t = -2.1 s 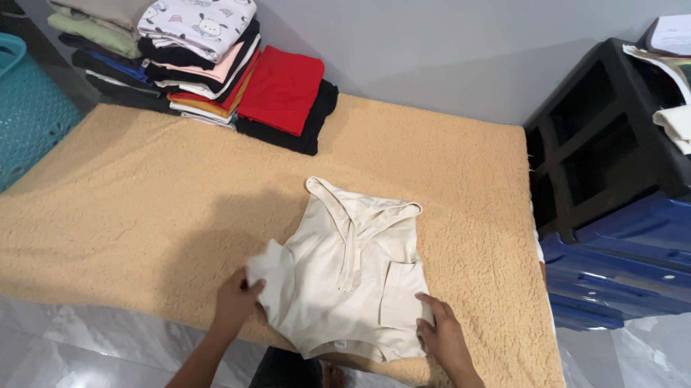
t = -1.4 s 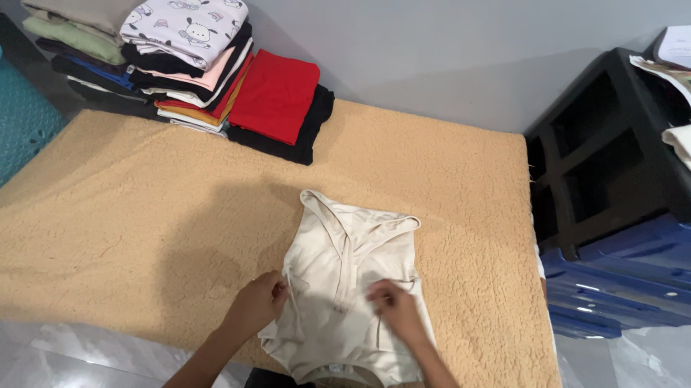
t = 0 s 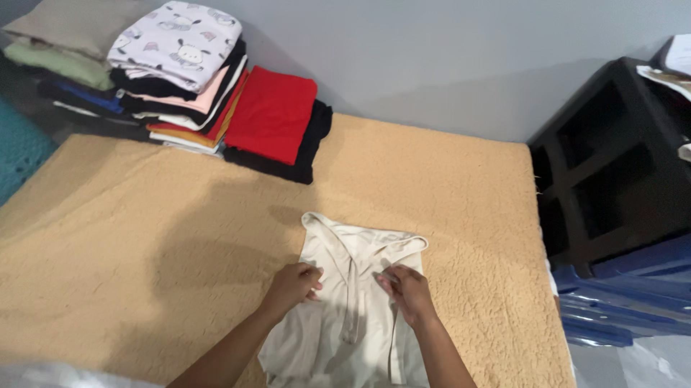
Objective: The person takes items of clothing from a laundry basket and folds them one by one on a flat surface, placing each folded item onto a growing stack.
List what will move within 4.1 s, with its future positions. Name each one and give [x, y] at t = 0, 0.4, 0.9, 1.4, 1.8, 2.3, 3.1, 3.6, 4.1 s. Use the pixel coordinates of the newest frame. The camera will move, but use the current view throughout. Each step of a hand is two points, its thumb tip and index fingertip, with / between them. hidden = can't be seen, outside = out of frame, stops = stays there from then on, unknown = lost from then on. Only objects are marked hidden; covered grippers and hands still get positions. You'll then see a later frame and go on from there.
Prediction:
cream bodysuit: [351, 307] [358, 300] [357, 295] [358, 304] [356, 316] [356, 329] [360, 344] stops
left hand: [320, 274]/[318, 280] [357, 259]/[344, 267] [355, 264]/[355, 265] [354, 258]/[335, 264] [358, 260]/[355, 260] [332, 368]/[335, 370] [304, 332]/[284, 321] [308, 278]/[287, 265] [355, 310]/[354, 283]
right hand: [396, 267]/[389, 267] [378, 263]/[374, 270] [361, 272]/[366, 283] [353, 281]/[363, 289] [397, 267]/[364, 269] [403, 325]/[403, 313] [409, 371]/[406, 367] [416, 301]/[431, 293] [424, 330]/[448, 327]

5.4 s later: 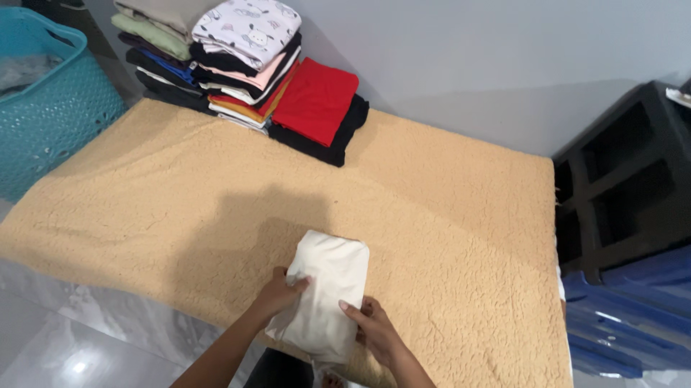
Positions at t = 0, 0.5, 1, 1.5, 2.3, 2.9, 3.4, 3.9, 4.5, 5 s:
cream bodysuit: [326, 293] [322, 246] [306, 198] [321, 95] [311, 109] stops
heather gray shirt: [24, 70] [24, 70] [24, 70] [24, 70] [24, 70] [24, 70] [24, 70] [24, 70] [48, 90] [60, 99]
left hand: [308, 278]/[288, 276] [268, 218]/[298, 228] [276, 184]/[292, 183] [303, 101]/[307, 97] [272, 160]/[276, 157] [200, 172]/[207, 169] [97, 142]/[104, 137] [22, 101]/[30, 97] [64, 121]/[65, 107] [71, 129]/[76, 130]
right hand: [342, 303]/[353, 302] [337, 257]/[339, 239] [315, 202]/[330, 188] [335, 201]/[332, 203] [316, 184]/[311, 184] [261, 167]/[257, 166] [155, 133]/[153, 134] [98, 99]/[97, 102] [117, 106]/[117, 109] [118, 117]/[120, 120]

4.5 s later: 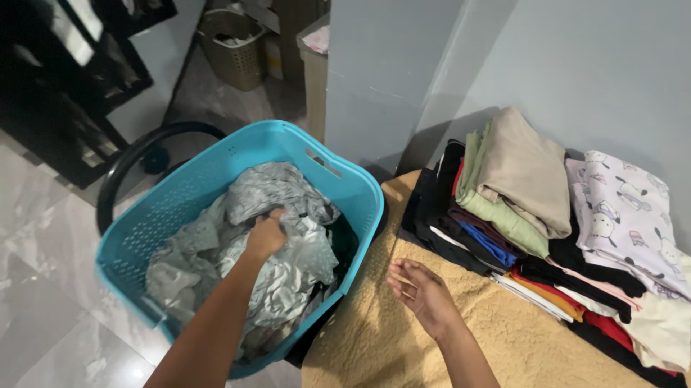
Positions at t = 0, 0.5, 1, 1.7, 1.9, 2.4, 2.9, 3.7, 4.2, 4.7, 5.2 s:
heather gray shirt: [276, 193] [274, 195] [268, 196] [279, 197] [301, 217] outside outside outside outside outside outside
left hand: [283, 229]/[283, 208] [276, 229]/[278, 227] [280, 236]/[276, 214] [280, 227]/[280, 224] [279, 224]/[292, 219] outside outside outside outside outside outside
right hand: [409, 266]/[399, 263] [405, 279]/[394, 274] [408, 291]/[395, 284] [404, 292]/[392, 288] [406, 297]/[392, 291] [468, 377]/[438, 361] outside outside outside outside outside

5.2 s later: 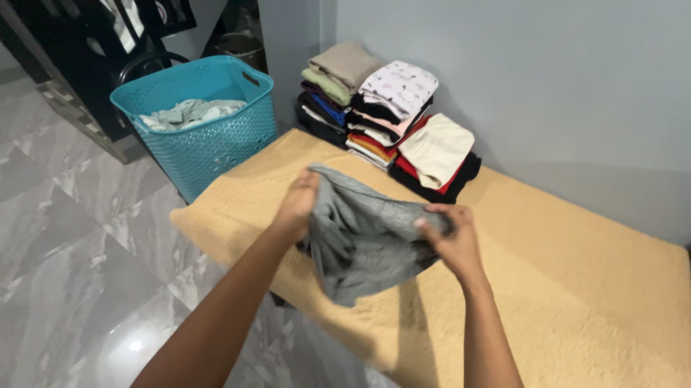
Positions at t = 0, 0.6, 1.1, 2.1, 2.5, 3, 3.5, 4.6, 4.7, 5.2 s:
heather gray shirt: [367, 235] [425, 255] [463, 281] [446, 291] [432, 293] [441, 298] [434, 302] [449, 302] [453, 298] [459, 303]
left hand: [316, 174]/[318, 171] [385, 175]/[372, 165] [488, 271]/[446, 227] [417, 233]/[421, 229] [438, 273]/[418, 240] [441, 246]/[434, 244] [429, 260]/[429, 250] [435, 248]/[434, 250] [434, 244]/[435, 242] [456, 238]/[456, 231]
right hand: [422, 221]/[432, 206] [485, 211]/[484, 200] [481, 219]/[465, 212] [473, 273]/[465, 257] [479, 247]/[463, 248] [473, 269]/[461, 269] [461, 298]/[479, 289] [488, 284]/[493, 278] [504, 275]/[491, 274] [490, 314]/[490, 270]

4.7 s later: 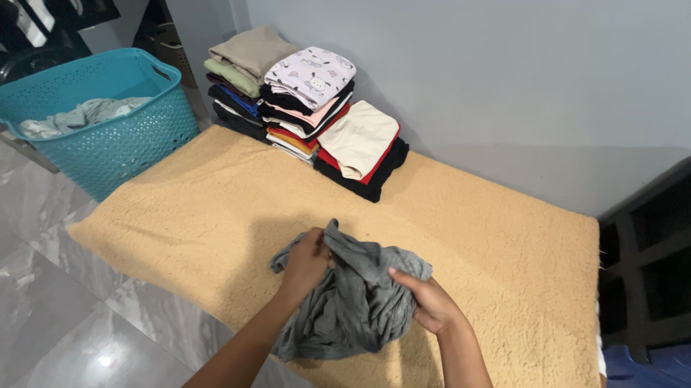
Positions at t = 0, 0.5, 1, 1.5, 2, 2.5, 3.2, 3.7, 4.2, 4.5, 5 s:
heather gray shirt: [348, 296] [351, 301] [315, 256] [356, 271] [350, 282] [352, 293] [349, 299] [347, 290] [352, 287] [356, 285] [355, 280]
left hand: [327, 243]/[331, 240] [345, 235]/[348, 227] [125, 151]/[137, 142] [161, 224]/[155, 222] [297, 329]/[300, 309] [289, 340]/[286, 338] [333, 251]/[319, 270] [295, 218]/[320, 233] [355, 267]/[353, 248] [359, 267]/[358, 249] [339, 226]/[348, 228]
right hand: [391, 269]/[391, 267] [379, 309]/[389, 263] [444, 268]/[447, 254] [495, 191]/[499, 206] [345, 306]/[347, 301] [394, 242]/[396, 241] [393, 263]/[391, 262] [378, 316]/[391, 296] [367, 272]/[359, 271] [429, 248]/[419, 244] [366, 287]/[372, 290]

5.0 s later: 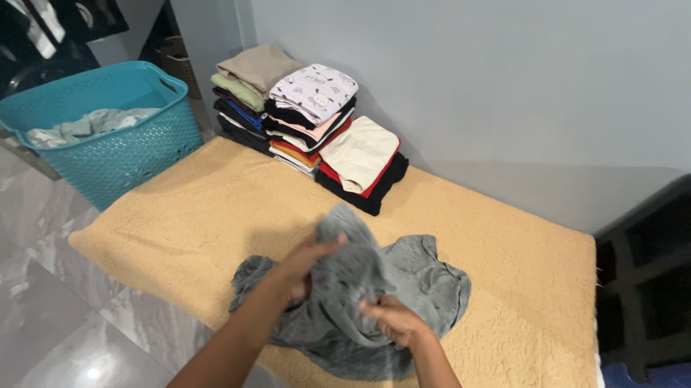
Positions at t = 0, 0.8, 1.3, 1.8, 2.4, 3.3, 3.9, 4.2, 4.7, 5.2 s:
heather gray shirt: [356, 293] [392, 321] [394, 318] [393, 317] [392, 317] [391, 318] [385, 317] [393, 307] [401, 290] [410, 297]
left hand: [342, 239]/[350, 241] [315, 295]/[316, 294] [346, 278]/[341, 272] [332, 268]/[330, 266] [313, 293]/[312, 287] [291, 316]/[292, 306] [305, 314]/[307, 305] [292, 255]/[293, 248] [303, 204]/[304, 183] [310, 214]/[319, 212]
right hand: [366, 301]/[372, 304] outside/[536, 387] [430, 351]/[434, 343] [445, 342]/[445, 336] [457, 349]/[461, 343] [468, 356]/[471, 346] [492, 340]/[496, 342] [542, 308]/[532, 312] [540, 321]/[549, 302] [566, 340]/[558, 336]

